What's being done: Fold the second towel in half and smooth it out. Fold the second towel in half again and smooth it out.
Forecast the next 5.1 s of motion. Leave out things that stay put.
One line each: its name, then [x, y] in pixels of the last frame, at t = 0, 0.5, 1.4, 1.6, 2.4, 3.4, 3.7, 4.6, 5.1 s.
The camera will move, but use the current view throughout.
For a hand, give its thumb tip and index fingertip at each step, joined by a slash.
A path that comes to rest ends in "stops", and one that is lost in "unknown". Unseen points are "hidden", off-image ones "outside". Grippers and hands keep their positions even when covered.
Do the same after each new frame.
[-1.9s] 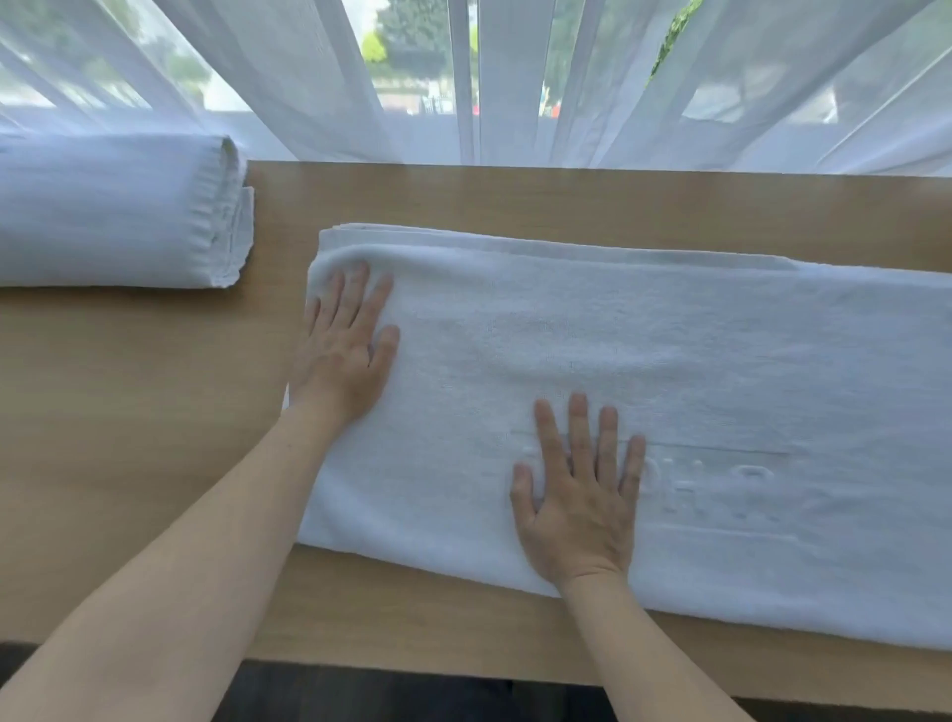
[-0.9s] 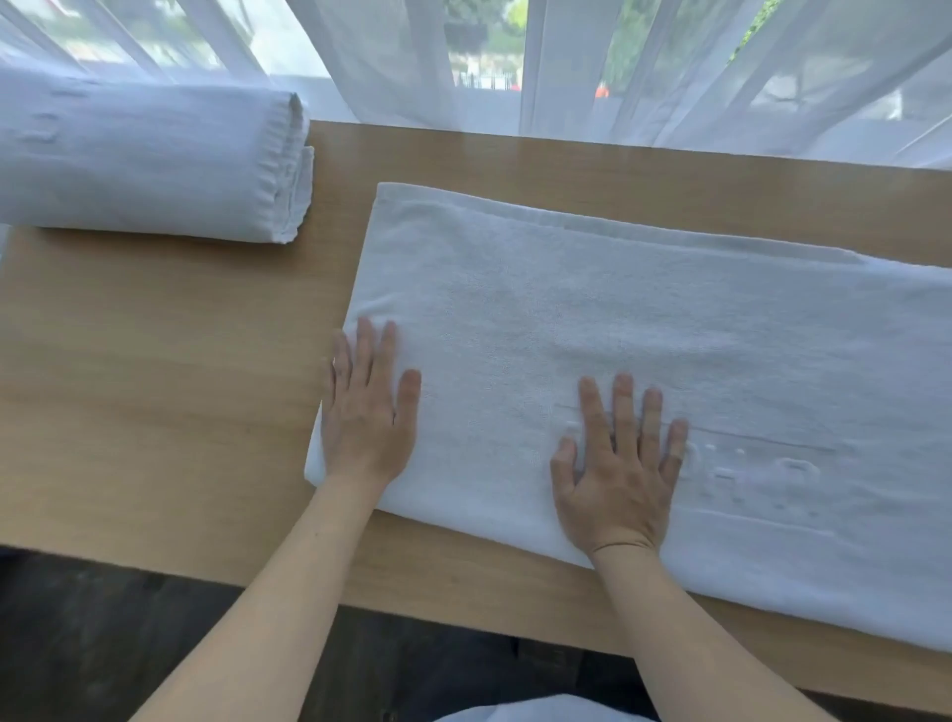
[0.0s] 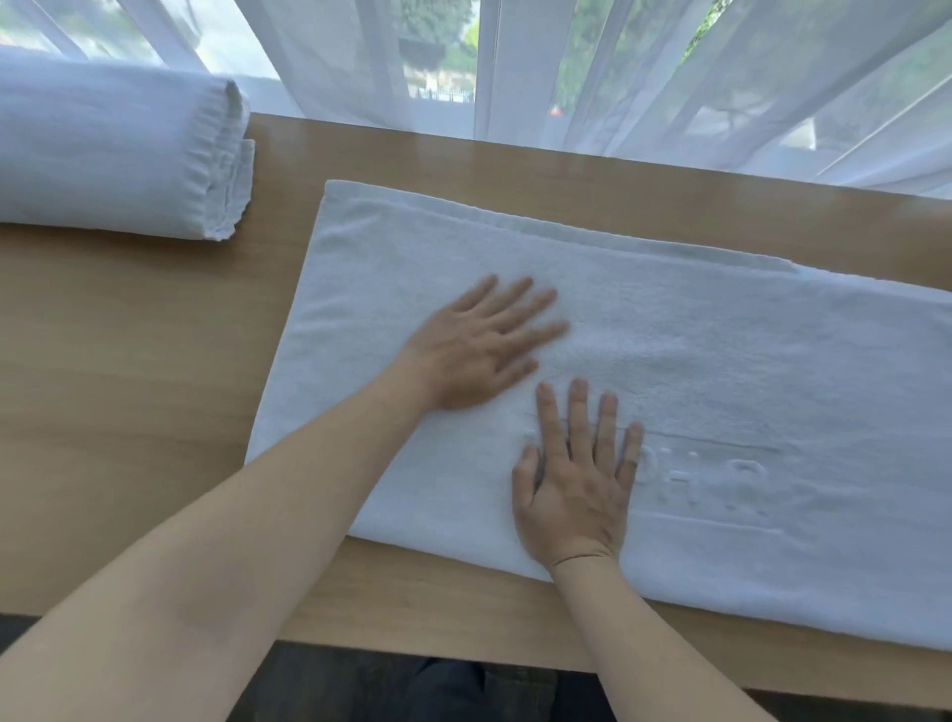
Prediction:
white towel with embossed logo: [643, 399] [636, 404] [653, 412] [623, 400] [613, 406] [781, 369] [802, 351] [565, 368] [470, 370]
left hand: [531, 343]/[551, 296] [505, 421]/[491, 362] [518, 489]/[490, 414] [615, 491]/[587, 413] [804, 380]/[781, 313] outside outside/[940, 303] [465, 127]/[474, 131] [352, 192]/[355, 196]
right hand: [536, 448]/[557, 389] [533, 450]/[555, 391] [564, 451]/[575, 396] [660, 494]/[671, 431] [858, 371]/[864, 321] outside [924, 447]/[918, 435] [361, 390]/[430, 464] [262, 414]/[281, 424]

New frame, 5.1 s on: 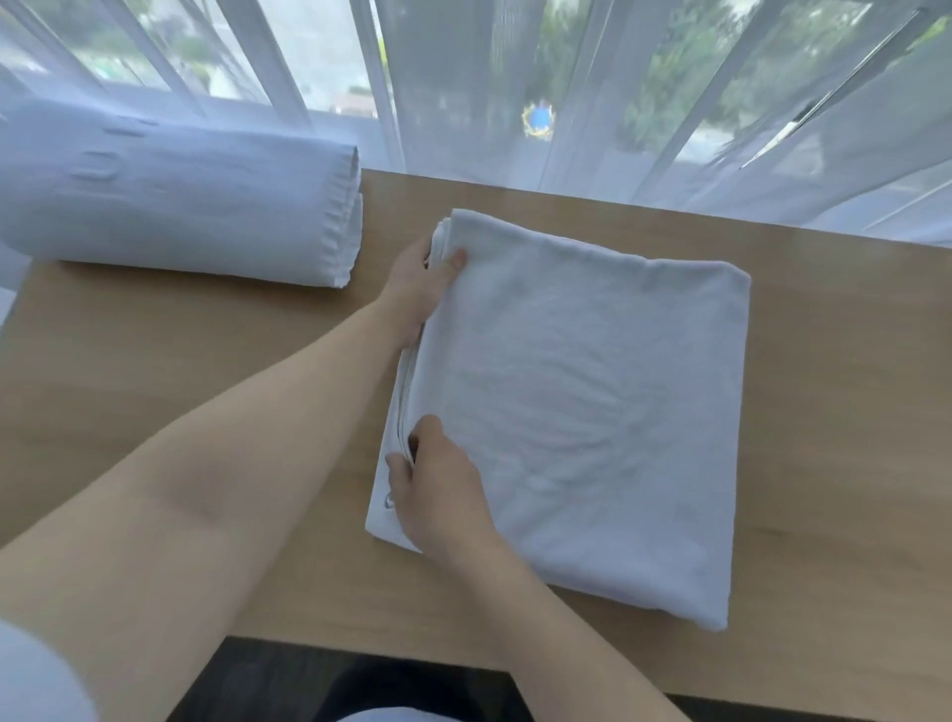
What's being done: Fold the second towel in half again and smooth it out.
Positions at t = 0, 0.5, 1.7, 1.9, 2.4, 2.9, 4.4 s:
white towel with embossed logo: [577, 409] [568, 408] [559, 412] [560, 419] [567, 411] [555, 396] [563, 401]
left hand: [468, 246]/[463, 246] [481, 263]/[453, 228] [399, 481]/[378, 495] [493, 484]/[481, 432] [573, 352]/[576, 298] [628, 409]/[633, 354] [472, 301]/[455, 341]
right hand: [395, 447]/[410, 456] [437, 486]/[406, 469] [611, 477]/[637, 421] [627, 455]/[639, 408] [627, 460]/[644, 409] stops

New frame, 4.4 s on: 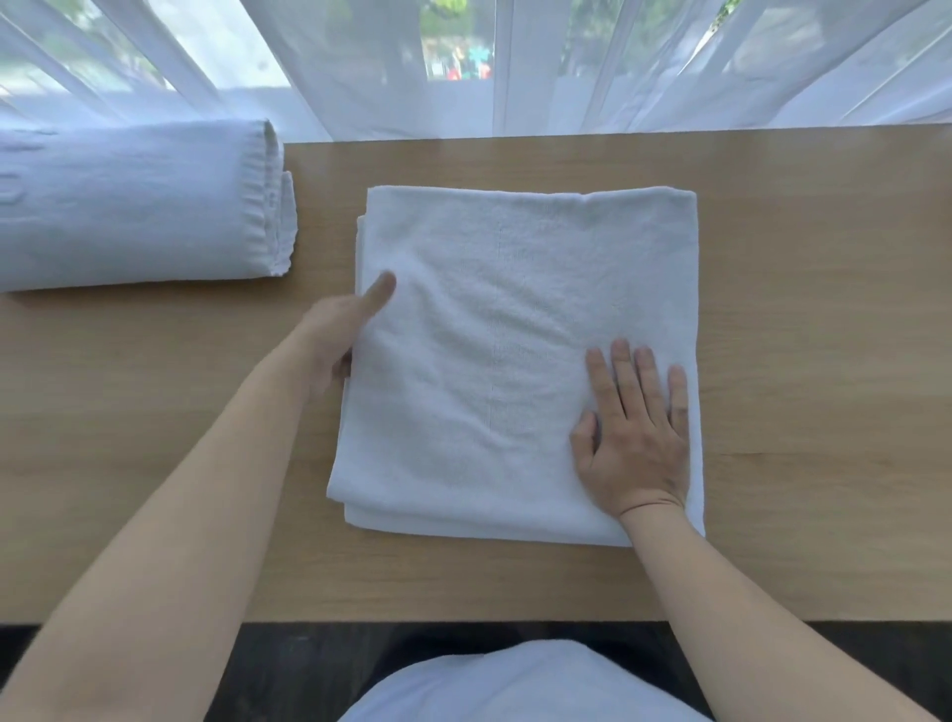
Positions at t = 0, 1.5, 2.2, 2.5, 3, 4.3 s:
left hand: [404, 269]/[404, 313] [586, 261]/[615, 220] [481, 395]/[482, 344] [433, 269]/[420, 219] [434, 444]/[412, 384] [382, 416]/[350, 411]
right hand: [595, 407]/[607, 347] [596, 411]/[608, 350] [599, 409]/[609, 350] [597, 411]/[608, 350] [594, 408]/[606, 349] [657, 484]/[661, 501]

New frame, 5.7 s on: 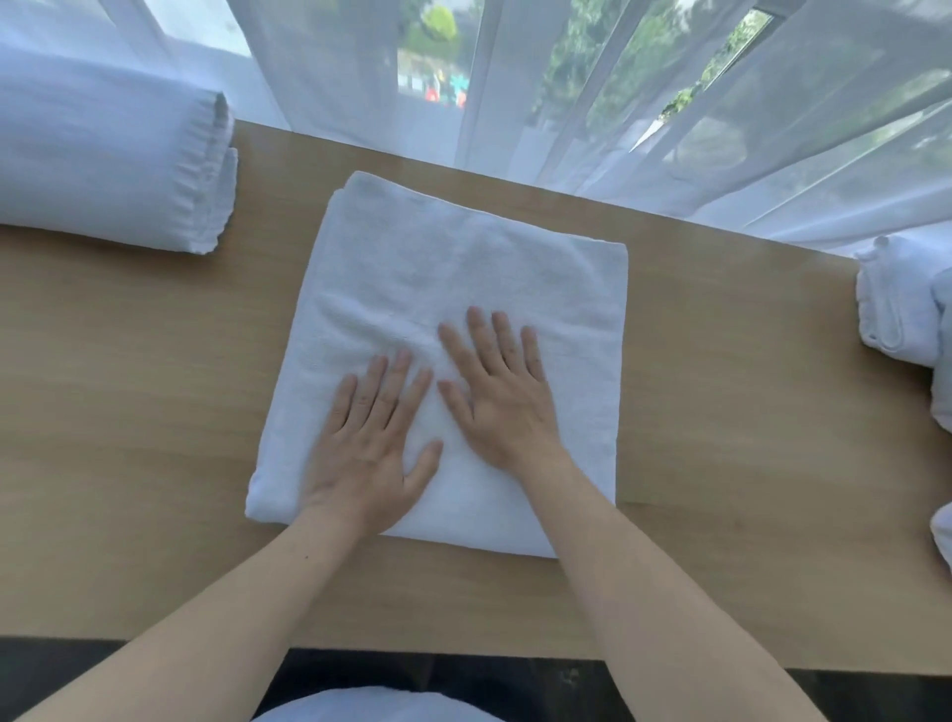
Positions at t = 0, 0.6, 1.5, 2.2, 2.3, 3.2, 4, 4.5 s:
white towel with embossed logo: [449, 365] [452, 367] [461, 365] [466, 369] [467, 368] [450, 386] [446, 386] [450, 375]
left hand: [431, 441]/[416, 367] [427, 437]/[420, 368] [445, 226]/[447, 186] [323, 399]/[305, 348] [304, 421]/[283, 385] [273, 487]/[297, 399] [379, 540]/[391, 455] [316, 533]/[365, 476]
right hand: [452, 376]/[458, 320] [568, 273]/[591, 240] [475, 385]/[502, 336] [469, 395]/[497, 347] [457, 410]/[491, 358] [426, 464]/[461, 402] [467, 492]/[501, 424] [477, 553]/[478, 456]

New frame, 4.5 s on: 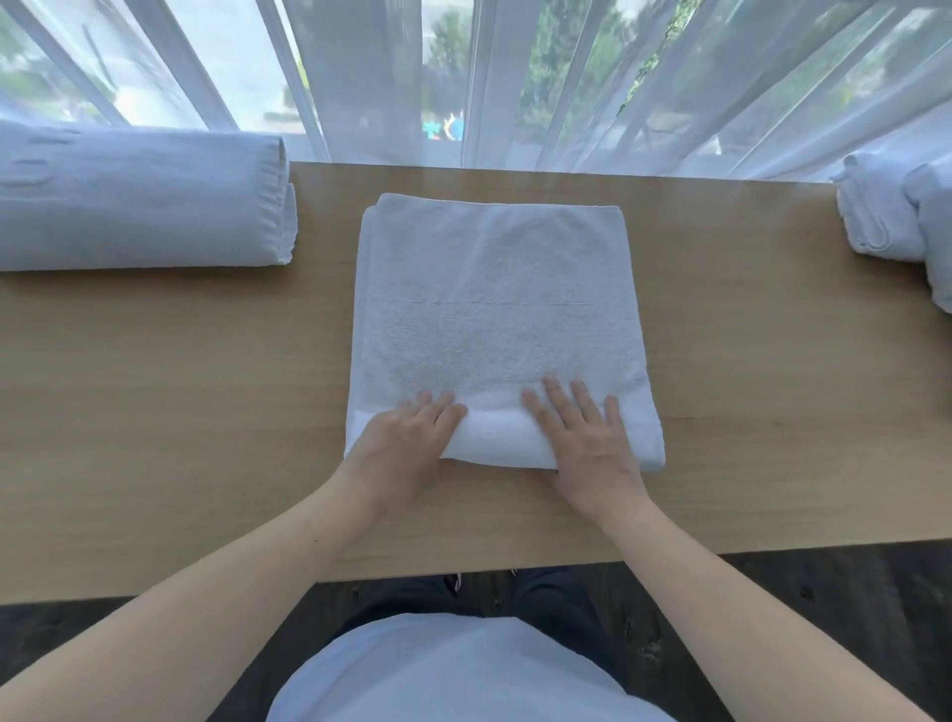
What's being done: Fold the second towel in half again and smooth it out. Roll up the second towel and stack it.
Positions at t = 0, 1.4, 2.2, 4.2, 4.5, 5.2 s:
white towel with embossed logo: [500, 327] [532, 227] [512, 225] [277, 203] outside outside
left hand: [412, 477]/[446, 420] [411, 194]/[395, 218] [403, 195]/[390, 220] [134, 154]/[177, 207] outside outside
right hand: [550, 481]/[535, 394] [640, 248]/[631, 236] [630, 200]/[625, 237] unknown

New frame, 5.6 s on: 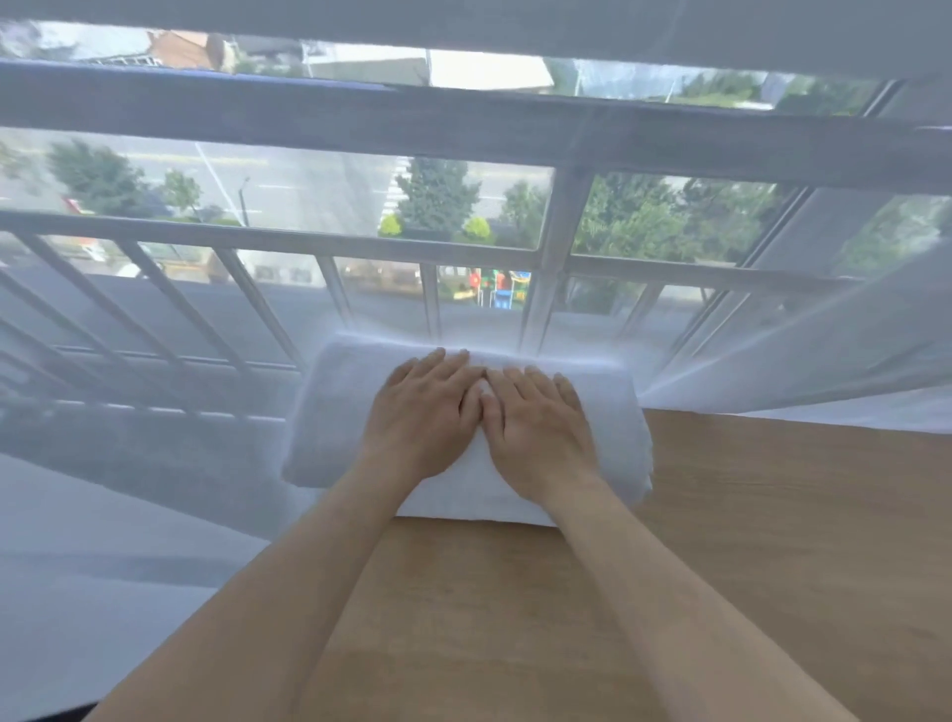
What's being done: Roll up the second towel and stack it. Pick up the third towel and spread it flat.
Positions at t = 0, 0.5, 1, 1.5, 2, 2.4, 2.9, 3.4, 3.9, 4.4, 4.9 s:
white towel with embossed logo: [473, 429] [467, 434] [471, 439] [489, 448] [470, 477] [470, 477] hidden hidden hidden hidden hidden
left hand: [475, 381]/[483, 355] [404, 379]/[387, 344] [379, 374]/[377, 341] [423, 404]/[407, 360] [753, 523]/[693, 449] outside outside outside outside outside outside
right hand: [484, 393]/[488, 365] [523, 400]/[540, 363] [581, 387]/[577, 361] [578, 416]/[588, 378] [814, 529]/[832, 465] outside outside outside outside outside outside

